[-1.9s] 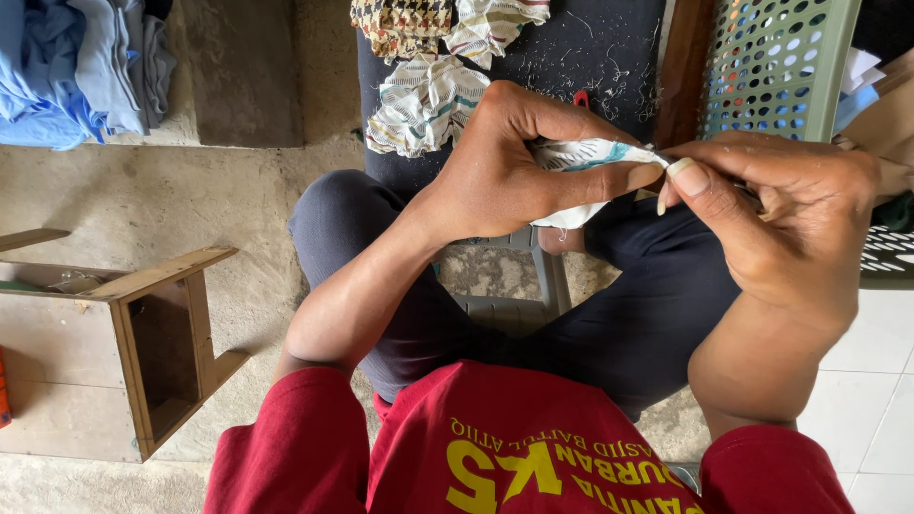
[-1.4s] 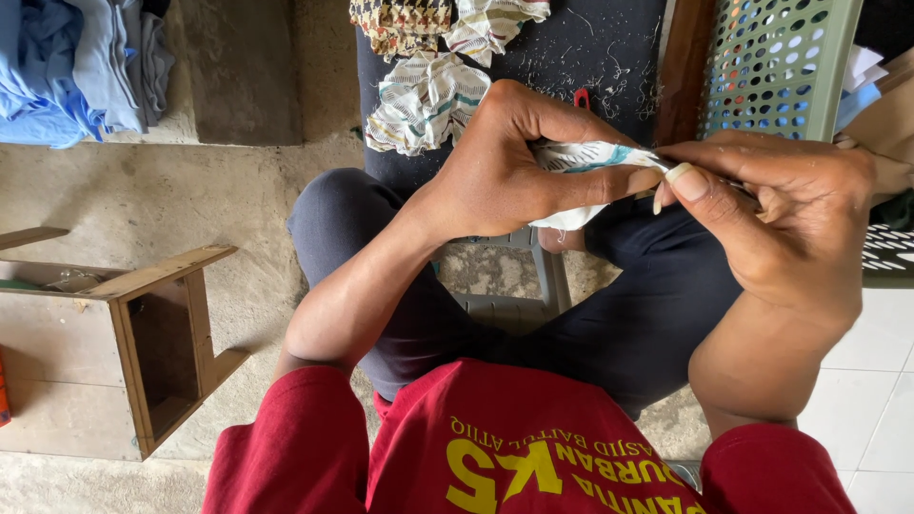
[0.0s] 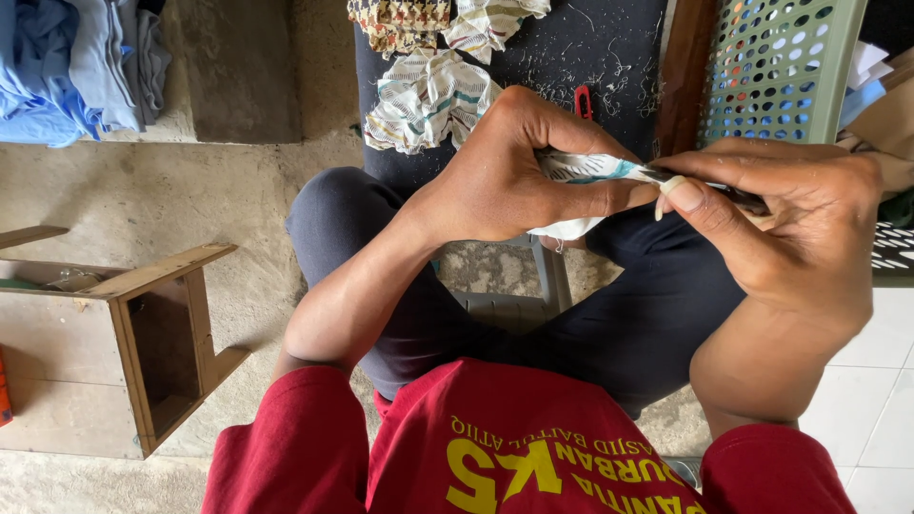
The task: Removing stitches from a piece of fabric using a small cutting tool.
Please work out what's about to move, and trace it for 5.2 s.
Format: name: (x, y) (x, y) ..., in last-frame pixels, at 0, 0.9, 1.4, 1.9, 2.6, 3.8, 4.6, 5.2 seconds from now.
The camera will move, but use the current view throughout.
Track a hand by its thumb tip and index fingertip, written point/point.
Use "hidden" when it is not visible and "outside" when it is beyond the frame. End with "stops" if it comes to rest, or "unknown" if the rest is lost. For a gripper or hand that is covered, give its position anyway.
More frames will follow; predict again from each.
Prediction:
white patterned fabric piece with teal stripe: (588, 171) (585, 173) (586, 174) (582, 176) (581, 175) (584, 161) (589, 164) (629, 143)
small metal thread snips: (707, 187) (706, 190) (708, 190) (701, 192) (698, 188) (712, 162) (732, 169) (782, 124)
left hand: (648, 200)/(648, 193) (644, 203)/(642, 195) (646, 203)/(649, 195) (641, 206)/(650, 191) (640, 201)/(649, 191) (639, 174)/(633, 169) (627, 193)/(620, 187) (635, 152)/(623, 141)
right hand: (668, 179)/(656, 158) (663, 182)/(654, 161) (662, 179)/(653, 164) (655, 186)/(648, 163) (656, 182)/(644, 165) (648, 149)/(656, 164) (668, 160)/(686, 175) (711, 120)/(721, 127)

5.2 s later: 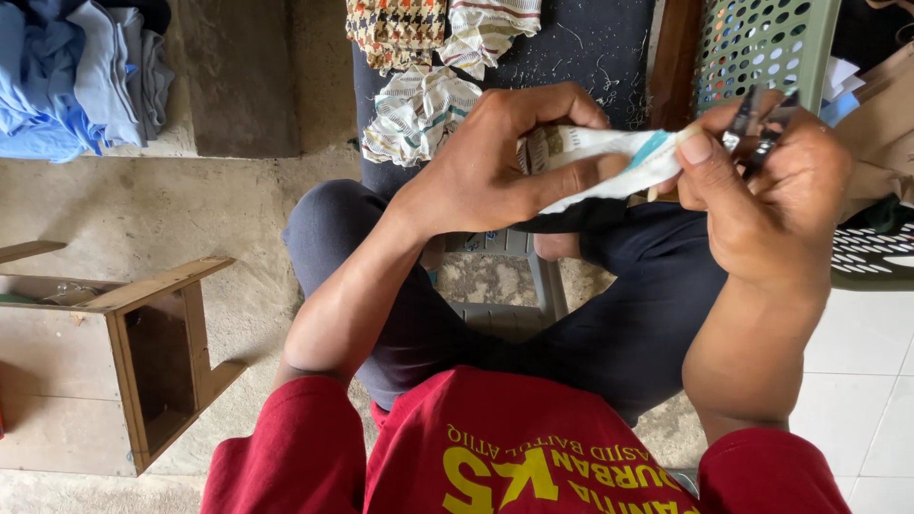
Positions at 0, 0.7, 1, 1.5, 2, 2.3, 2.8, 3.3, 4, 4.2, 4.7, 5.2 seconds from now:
white patterned fabric piece with teal stripe: (611, 154) (601, 153) (618, 162) (596, 154) (578, 151) (567, 148) (566, 155) stops
small metal thread snips: (754, 136) (752, 144) (805, 133) (764, 159) (736, 157) (695, 147) (653, 167) (652, 169) (652, 164) (648, 162) stops
left hand: (614, 162)/(604, 152) (564, 143)/(605, 100) (578, 113)/(607, 86) (632, 180)/(602, 137) (628, 173)/(546, 144) (621, 169)/(533, 145) (624, 187)/(538, 144) (624, 189)/(545, 150) (623, 191)/(543, 148) (622, 187)/(542, 148) (627, 188)/(556, 153) (629, 195)/(554, 151)
right hand: (689, 132)/(698, 138) (694, 144)/(727, 168) (732, 131)/(739, 137) (692, 151)/(707, 156) (669, 150)/(692, 165) (717, 151)/(687, 144) (665, 170)/(662, 192) (667, 163)/(666, 213) (668, 159)/(677, 225) (666, 159)/(669, 223) (657, 157)/(661, 215) (662, 150)/(680, 225)

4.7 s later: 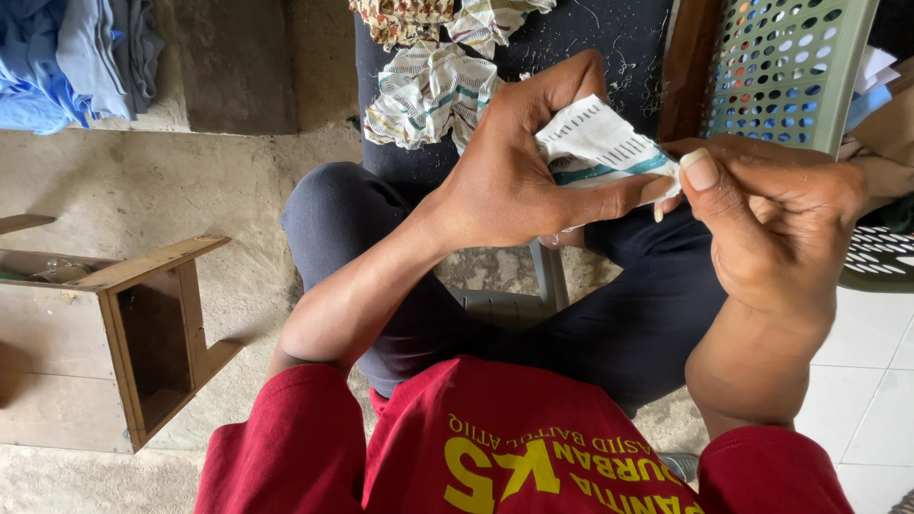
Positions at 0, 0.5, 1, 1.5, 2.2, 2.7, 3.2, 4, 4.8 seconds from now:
white patterned fabric piece with teal stripe: (603, 153) (604, 153) (601, 152) (603, 152) (602, 153) (609, 155) (604, 152) (641, 149) (622, 121)
small metal thread snips: (674, 158) (673, 152) (669, 153) (671, 153) (666, 152) (702, 145) (721, 163) (835, 112) (764, 169)
left hand: (664, 190)/(587, 147) (667, 197)/(584, 145) (667, 197)/(590, 150) (671, 198)/(586, 150) (671, 195)/(582, 147) (668, 201)/(591, 154) (653, 191)/(590, 151) (560, 105)/(578, 100) (622, 95)/(654, 25)
right hand: (689, 152)/(686, 213) (696, 145)/(709, 226) (686, 148)/(755, 234) (688, 148)/(741, 236) (679, 144)/(751, 232) (724, 162)/(681, 151) (661, 155)/(665, 158) (768, 121)/(772, 122) (683, 140)/(697, 125)

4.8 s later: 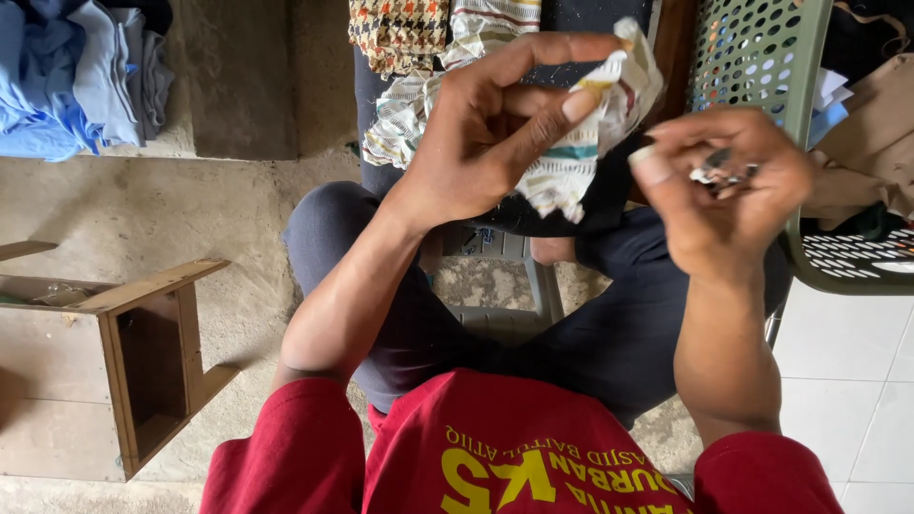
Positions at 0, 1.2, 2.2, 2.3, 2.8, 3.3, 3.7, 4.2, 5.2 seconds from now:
white patterned fabric piece with teal stripe: (593, 131) (598, 187) (591, 237) (590, 237) (596, 227) (555, 225) (555, 220) stops
small metal thread snips: (724, 173) (706, 190) (736, 222) (735, 218) (733, 207) (663, 177) (635, 179) (634, 181) (631, 174)
left hand: (591, 108)/(615, 49) (589, 173)/(626, 85) (602, 229)/(605, 204) (600, 229)/(602, 202) (606, 215)/(609, 218) (599, 207)/(609, 192) (602, 200)/(606, 194) (604, 195)/(606, 196) (608, 188)/(604, 204)
right hand: (652, 149)/(663, 136) (641, 207)/(644, 202) (647, 224)/(652, 204) (647, 222)/(653, 199) (647, 200)/(656, 186) (692, 165)/(653, 158) (649, 173)/(644, 164) (649, 165)/(648, 209) (651, 155)/(649, 206)

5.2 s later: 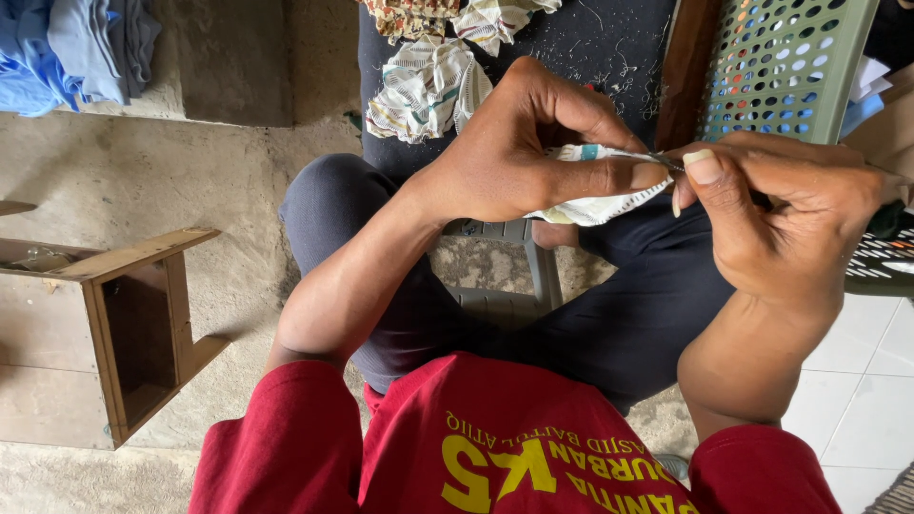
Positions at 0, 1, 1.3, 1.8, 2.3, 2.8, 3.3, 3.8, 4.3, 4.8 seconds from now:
small metal thread snips: (671, 163) (677, 168) (673, 171) (667, 169) (664, 172) (662, 174) (656, 173) (651, 171) (649, 173) (643, 173)
left hand: (661, 179)/(649, 196) (659, 184)/(654, 189) (656, 189)/(656, 194) (655, 188)/(650, 197) (656, 196)/(636, 212) (657, 200)/(645, 211) (658, 198)/(627, 221) (658, 201)/(613, 226) (659, 200)/(618, 225) (653, 197)/(622, 214)
right hand: (698, 143)/(685, 199) (703, 151)/(684, 196) (693, 158)/(676, 176) (691, 158)/(675, 167) (683, 165)/(670, 157) (686, 161)/(674, 160) (681, 168)/(669, 157) (674, 168)/(663, 153) (673, 166)/(666, 161) (669, 165)/(658, 160)

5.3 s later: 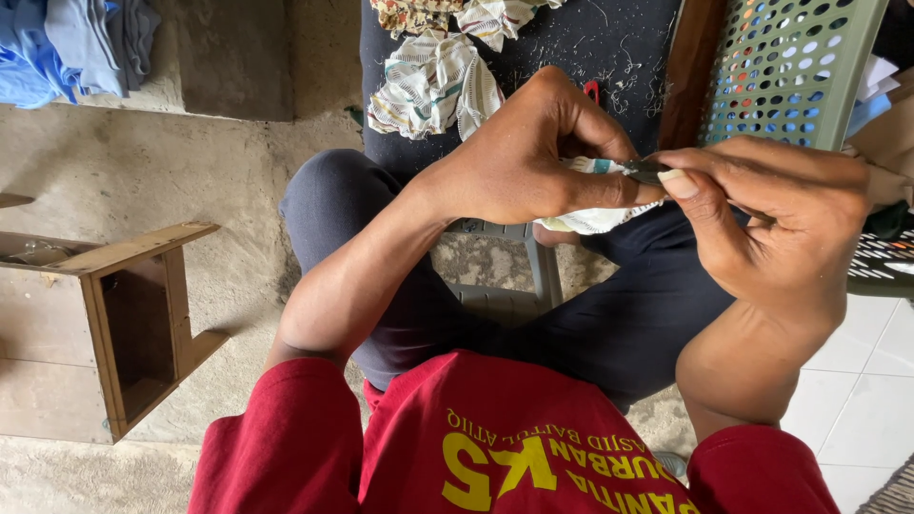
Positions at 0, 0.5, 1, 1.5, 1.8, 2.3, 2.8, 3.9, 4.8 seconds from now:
white patterned fabric piece with teal stripe: (593, 214) (592, 214) (588, 214) (587, 213) (592, 204) (595, 202) (642, 186) (613, 186) (616, 181)
small metal thread snips: (647, 171) (645, 169) (642, 169) (659, 166) (712, 167) (727, 166) (807, 155) (693, 151) (687, 141)
left hand: (662, 195)/(620, 217) (666, 193)/(605, 222) (663, 192)/(626, 212) (663, 194)/(625, 216) (659, 186)/(655, 198) (658, 180)/(640, 201) (647, 176)/(641, 174) (655, 157)/(657, 161) (659, 140)/(668, 154)
right hand: (676, 166)/(665, 157) (673, 158)/(666, 160) (669, 162)/(659, 160) (688, 160)/(674, 146) (631, 199)/(652, 137) (636, 185)/(660, 179) (708, 164)/(730, 156) (723, 162)/(682, 142) (712, 142)/(690, 181)

